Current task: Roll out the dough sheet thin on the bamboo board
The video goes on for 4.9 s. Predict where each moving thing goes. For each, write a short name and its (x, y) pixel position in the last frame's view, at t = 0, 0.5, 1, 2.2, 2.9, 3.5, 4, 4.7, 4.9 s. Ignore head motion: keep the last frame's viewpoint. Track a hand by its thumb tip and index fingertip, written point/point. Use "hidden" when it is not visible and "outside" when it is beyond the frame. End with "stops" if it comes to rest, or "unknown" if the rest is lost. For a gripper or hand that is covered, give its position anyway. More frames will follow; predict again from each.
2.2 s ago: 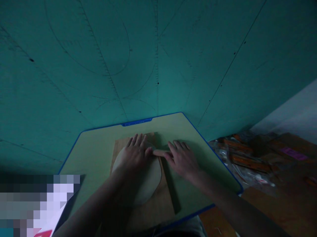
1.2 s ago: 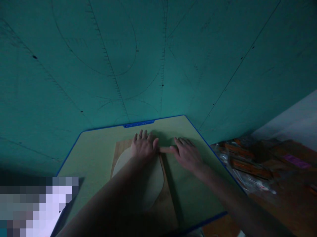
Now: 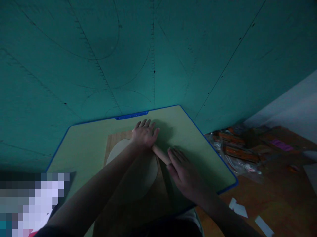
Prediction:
wooden rolling pin: (159, 153) (156, 156) (154, 161) (145, 169) (150, 170) (136, 189) (135, 200) (106, 193) (110, 192)
left hand: (157, 128)/(155, 125) (149, 134)/(146, 122) (149, 136)/(146, 125) (149, 142)/(153, 135) (156, 146)/(158, 138) (132, 212)/(142, 188) outside/(131, 223) outside/(93, 212) outside/(98, 210)
right hand: (169, 165)/(165, 149) (164, 173)/(159, 154) (166, 180)/(155, 163) (129, 216)/(126, 187) (148, 206)/(139, 185) (159, 183)/(159, 163) (148, 168)/(144, 153) (95, 152)/(90, 150) (118, 159)/(112, 153)

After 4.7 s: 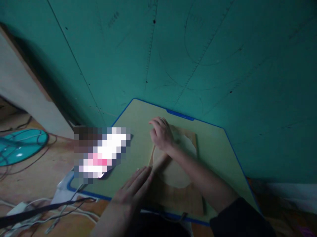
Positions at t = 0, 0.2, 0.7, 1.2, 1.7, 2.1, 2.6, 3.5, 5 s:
wooden rolling pin: (156, 166) (159, 167) (145, 159) (151, 165) (159, 171) (148, 160) (164, 171) (170, 184) (177, 177)
left hand: (134, 192)/(154, 174) (140, 196)/(159, 175) (135, 177)/(140, 159) (138, 188)/(152, 172) (147, 193)/(159, 177) (136, 184)/(148, 167) (158, 201)/(171, 187) outside outside/(209, 235)
right hand: (153, 128)/(147, 124) (169, 145)/(163, 136) (146, 131)/(143, 122) (153, 140)/(149, 130) (167, 150)/(162, 139) (143, 135)/(144, 125) (172, 157)/(166, 144) (172, 152)/(169, 140) (171, 149)/(167, 134)

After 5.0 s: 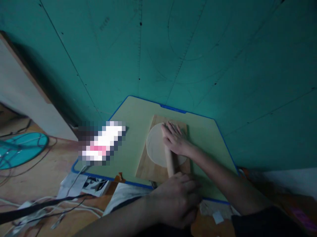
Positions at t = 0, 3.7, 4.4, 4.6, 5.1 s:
wooden rolling pin: (169, 160) (164, 139) (158, 154) (159, 146) (158, 156)
left hand: (197, 212)/(196, 202) (167, 141)/(164, 129) (142, 162)/(150, 143) (149, 146)/(152, 133) (139, 164)/(148, 145)
right hand: (164, 137)/(161, 125) (174, 145)/(171, 143) (164, 162)/(165, 144) (166, 148)/(166, 136) (162, 172)/(161, 151)

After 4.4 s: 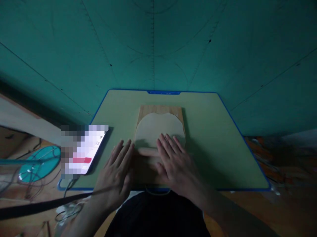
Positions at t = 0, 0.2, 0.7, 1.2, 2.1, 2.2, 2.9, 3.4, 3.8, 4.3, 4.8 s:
wooden rolling pin: (148, 152) (150, 141) (148, 154) (150, 154) (153, 146) (153, 155) (152, 161) (153, 147) (155, 171) (159, 168) (155, 156)
left hand: (130, 165)/(135, 142) (137, 145)/(139, 128) (127, 168)/(132, 146) (133, 172)/(132, 150) (151, 145)/(146, 129) (152, 163)/(148, 140) (161, 196)/(152, 157) (155, 156)/(145, 134) (160, 212)/(160, 175) (160, 193)/(161, 160) (154, 163)/(149, 139)
right hand: (156, 159)/(156, 138) (157, 142)/(157, 127) (156, 170)/(152, 147) (154, 177)/(153, 150) (155, 128)/(153, 115) (154, 144)/(152, 129) (159, 160)/(154, 140) (155, 125)/(152, 114) (166, 161)/(163, 141) (168, 165)/(164, 145) (157, 141)/(156, 127)

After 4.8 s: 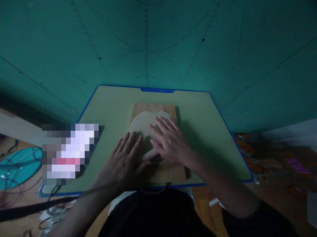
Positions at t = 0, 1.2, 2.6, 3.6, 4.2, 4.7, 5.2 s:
wooden rolling pin: (148, 156) (165, 160) (155, 154) (150, 144) (151, 135) (151, 122) (150, 128)
left hand: (148, 163)/(142, 138) (159, 179)/(168, 157) (165, 187)/(160, 159) (148, 142)/(141, 127) (145, 122)/(139, 116) (146, 100)/(145, 104) (145, 112)/(143, 112)
right hand: (151, 141)/(149, 126) (170, 145)/(164, 130) (159, 134)/(155, 120) (159, 141)/(160, 125) (156, 131)/(160, 115) (161, 106)/(161, 99) (158, 121)/(158, 108)

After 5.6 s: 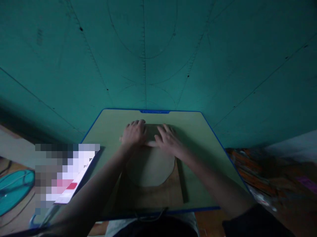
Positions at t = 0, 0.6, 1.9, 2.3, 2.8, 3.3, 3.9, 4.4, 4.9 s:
wooden rolling pin: (150, 143) (153, 137) (155, 138) (150, 144) (155, 139) (157, 135) (157, 137) (156, 143) (160, 134)
left hand: (145, 126)/(145, 124) (150, 115)/(149, 116) (155, 114)/(154, 118) (150, 127)/(148, 128) (157, 118)/(154, 121) (162, 113)/(159, 117) (162, 116)/(157, 120) (155, 124)/(152, 127) (164, 116)/(160, 118)
right hand: (156, 135)/(157, 127) (162, 124)/(162, 122) (161, 133)/(162, 128) (149, 160)/(150, 141) (158, 145)/(162, 131) (160, 135)/(170, 124) (160, 144)/(162, 129) (155, 156)/(157, 139) (168, 133)/(170, 127)

